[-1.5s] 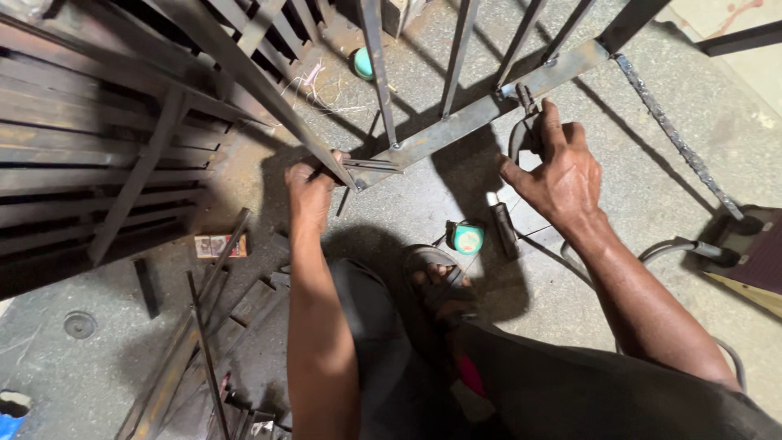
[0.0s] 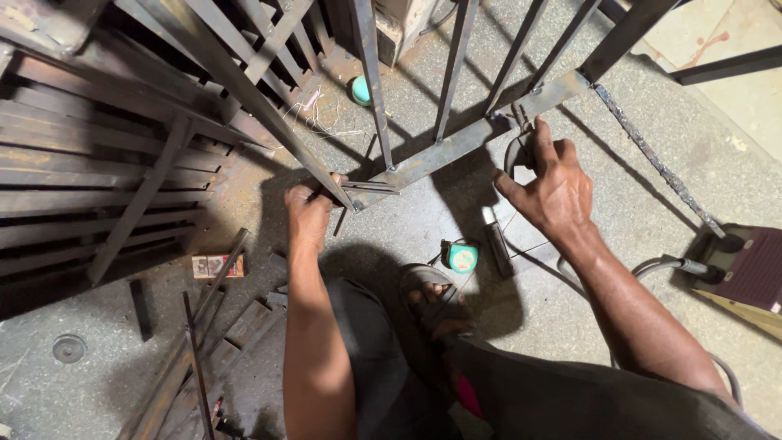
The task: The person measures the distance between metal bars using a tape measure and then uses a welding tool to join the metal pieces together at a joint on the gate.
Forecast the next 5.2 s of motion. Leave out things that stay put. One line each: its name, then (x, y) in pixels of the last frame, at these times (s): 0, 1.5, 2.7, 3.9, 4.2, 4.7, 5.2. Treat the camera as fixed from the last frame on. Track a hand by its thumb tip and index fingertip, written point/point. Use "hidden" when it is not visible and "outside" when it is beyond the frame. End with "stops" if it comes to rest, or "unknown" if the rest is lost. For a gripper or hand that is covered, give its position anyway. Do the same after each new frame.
black welding electrode holder: (532, 144) (512, 186) (512, 186) (517, 169) (557, 162) (594, 108) (593, 105)
twisted metal grounding lead: (655, 159) (679, 169) (685, 165) stops
right hand: (497, 180)/(546, 118) (619, 107)/(620, 109) (606, 109)/(604, 108) (478, 206)/(539, 162) (542, 182)/(579, 157) (580, 138)/(618, 98) (579, 138)/(619, 93)

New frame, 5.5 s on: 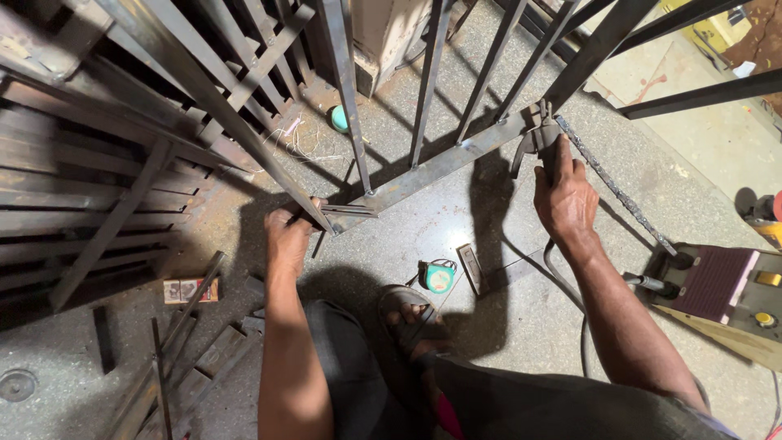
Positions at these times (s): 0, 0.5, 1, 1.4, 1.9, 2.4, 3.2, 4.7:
black welding electrode holder: (547, 142) (546, 141) (539, 139) (542, 141) (545, 138) (543, 141) (545, 141) (579, 154)
right hand: (538, 172)/(568, 132) (537, 172)/(567, 130) (532, 172)/(555, 131) (539, 178)/(558, 137) (551, 158)/(562, 124) (544, 174)/(556, 130) (547, 170)/(551, 130) (565, 172)/(595, 147)

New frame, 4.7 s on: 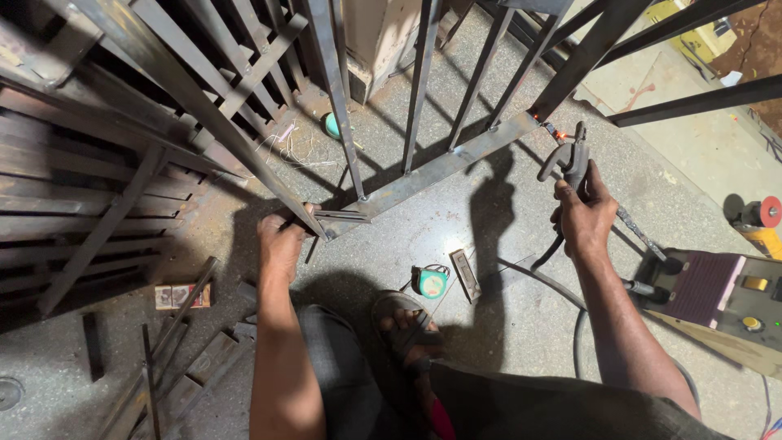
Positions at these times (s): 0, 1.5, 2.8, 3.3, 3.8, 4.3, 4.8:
black welding electrode holder: (575, 167) (489, 215) (479, 213) stops
green and white tape measure: (431, 282) (431, 282) (426, 258) (446, 345) (475, 405) (466, 348) (461, 320)
left hand: (313, 210)/(316, 211) (314, 216)/(318, 216) (307, 216)/(312, 214) (302, 217)/(309, 210) (303, 219)/(309, 216) (297, 217)/(304, 211) (306, 216)/(312, 215)
right hand: (561, 184)/(591, 160) (486, 255)/(498, 199) (439, 258)/(432, 244) (477, 340)/(444, 315) (547, 403)/(510, 386) (527, 429)/(505, 435) (467, 341)/(442, 331)

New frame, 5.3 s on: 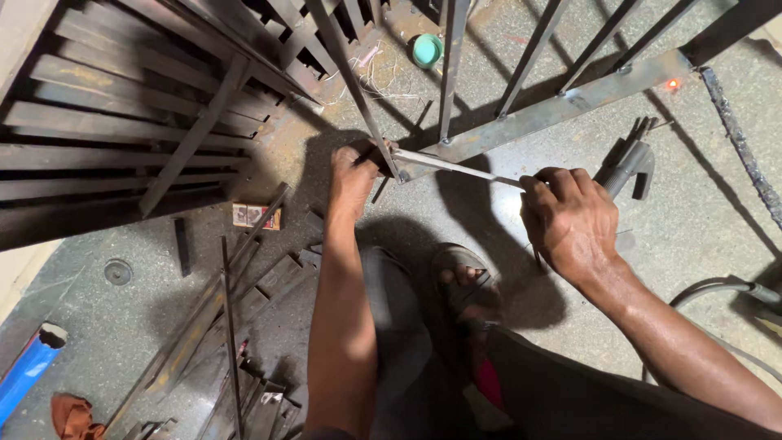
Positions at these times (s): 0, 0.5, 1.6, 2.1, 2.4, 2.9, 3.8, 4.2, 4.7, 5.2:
green and white tape measure: (545, 193) (541, 190) (541, 188) (537, 191) (537, 190) (510, 239) (421, 296) (419, 294) (396, 289) (395, 285)
left hand: (389, 145)/(393, 145) (391, 146)/(395, 147) (392, 148)/(393, 154) (390, 153)/(394, 147) (391, 151)/(394, 147) (390, 152)/(394, 146) (393, 154)/(397, 158) stops
right hand: (529, 203)/(528, 184) (526, 200)/(524, 180) (529, 193)/(523, 177) (526, 197)/(520, 177) (525, 198)/(519, 178) (495, 245)/(493, 225) (412, 272)/(413, 263) (406, 262)/(407, 263) (404, 257)/(404, 259) (406, 256)/(403, 258)

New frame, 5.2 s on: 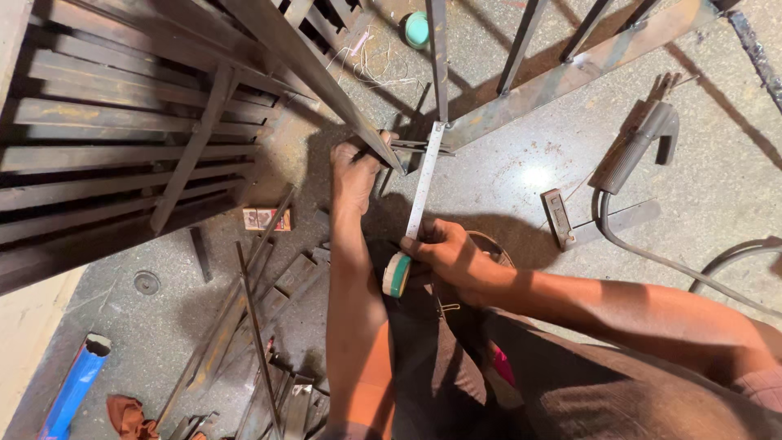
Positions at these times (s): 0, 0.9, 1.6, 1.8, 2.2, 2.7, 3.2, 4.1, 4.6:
black welding electrode holder: (633, 142) (633, 142) (633, 142) (633, 142) (625, 131) (600, 156) (503, 168) (484, 177) (441, 218)
green and white tape measure: (396, 274) (412, 280) (496, 219) (520, 201) (515, 206) (515, 206) (515, 206) (515, 206) hidden
bunch of thin welding rods: (414, 145) (415, 149) (411, 140) (407, 139) (405, 139) (405, 135) (406, 138) (408, 126) (410, 131)
left hand: (389, 138)/(392, 144) (388, 139)/(393, 142) (386, 129)/(390, 129) (381, 129)/(386, 128) (376, 130)/(380, 128) (374, 129)/(378, 130) (374, 127)/(378, 126) (375, 127)/(376, 123) (375, 120)/(380, 126)
right hand: (406, 242)/(403, 244) (408, 243)/(397, 244) (484, 224)/(499, 195) (522, 213)/(529, 171) (598, 154)/(660, 136) (598, 174)/(631, 150) (522, 186)/(548, 119) (494, 198)/(521, 132) (486, 233)/(478, 162)

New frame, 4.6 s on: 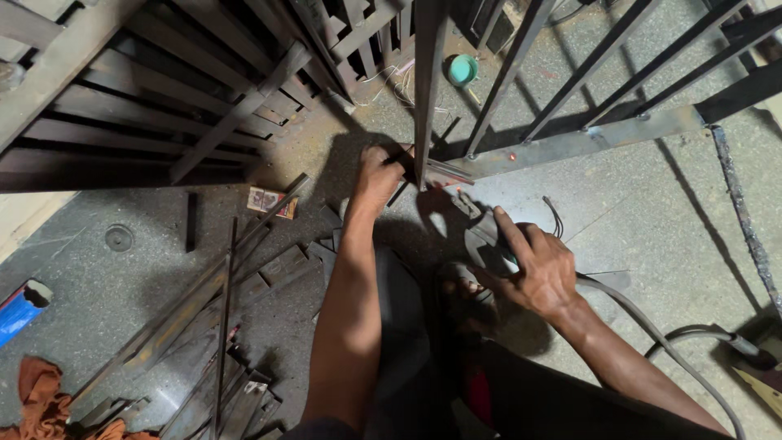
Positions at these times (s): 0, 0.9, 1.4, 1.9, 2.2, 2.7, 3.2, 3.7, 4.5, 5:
right hand: (489, 275)/(500, 208) (474, 251)/(498, 207) (470, 254)/(498, 215) (470, 261)/(483, 222) (482, 269)/(495, 211) (472, 271)/(494, 209) (468, 270)/(493, 203) (466, 267)/(492, 199) (463, 263)/(492, 199) (465, 256)/(493, 204)

